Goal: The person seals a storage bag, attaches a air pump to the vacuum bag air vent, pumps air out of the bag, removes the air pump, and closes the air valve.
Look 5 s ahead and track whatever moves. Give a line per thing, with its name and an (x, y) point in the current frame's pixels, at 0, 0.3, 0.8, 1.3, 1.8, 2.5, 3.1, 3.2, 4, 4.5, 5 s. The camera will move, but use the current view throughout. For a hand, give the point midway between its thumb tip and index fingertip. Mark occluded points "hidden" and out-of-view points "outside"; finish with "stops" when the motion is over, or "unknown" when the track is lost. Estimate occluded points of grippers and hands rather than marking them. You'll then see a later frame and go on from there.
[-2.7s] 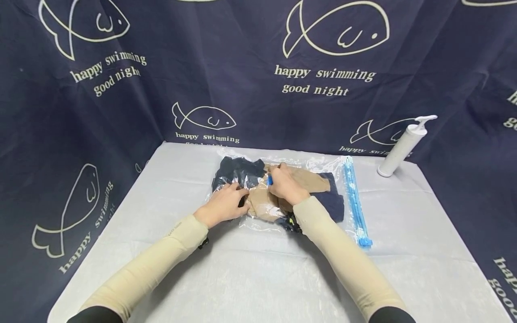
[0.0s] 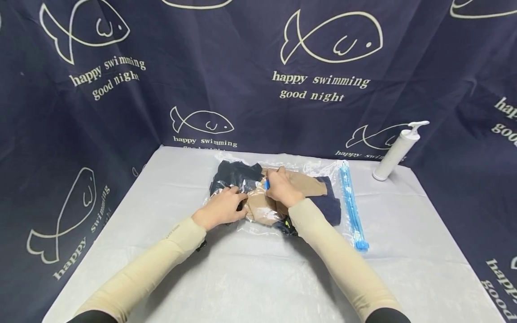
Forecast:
round blue valve cap: (268, 184) (268, 183) (267, 184) (267, 185) (269, 182) (268, 186) (283, 180) (295, 180) (387, 195) (397, 200) (398, 204)
right hand: (274, 188) (273, 187) (275, 188) (273, 187) (274, 184) (273, 188) (285, 182) (296, 181) (391, 196) (405, 203) (409, 181)

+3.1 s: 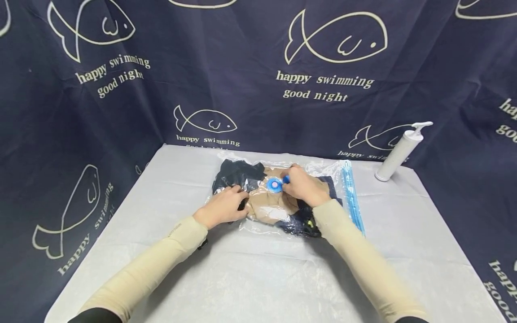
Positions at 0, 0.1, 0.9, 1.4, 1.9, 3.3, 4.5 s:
round blue valve cap: (286, 179) (298, 179) (389, 194) (400, 200) (401, 204) stops
white hand air pump: (400, 154) (400, 154) (400, 154) (400, 154) (400, 154) (387, 142) (281, 162)
right hand: (288, 181) (299, 181) (394, 196) (407, 203) (411, 181) (394, 136) (286, 155)

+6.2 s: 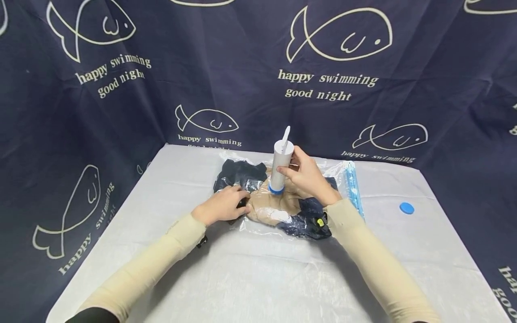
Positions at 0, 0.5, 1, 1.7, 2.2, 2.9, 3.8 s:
left hand: (255, 204) (267, 179) (285, 172) (287, 173) (286, 172) stops

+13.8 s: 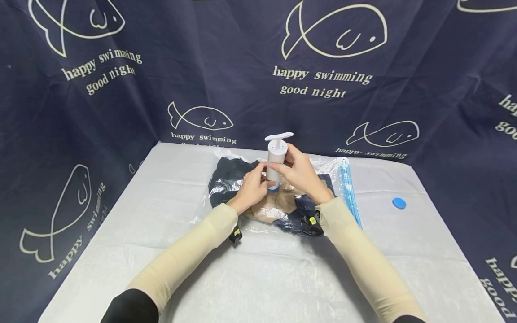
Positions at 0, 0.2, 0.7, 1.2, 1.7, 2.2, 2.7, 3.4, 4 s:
left hand: (279, 173) (276, 175) (263, 189) (255, 195) stops

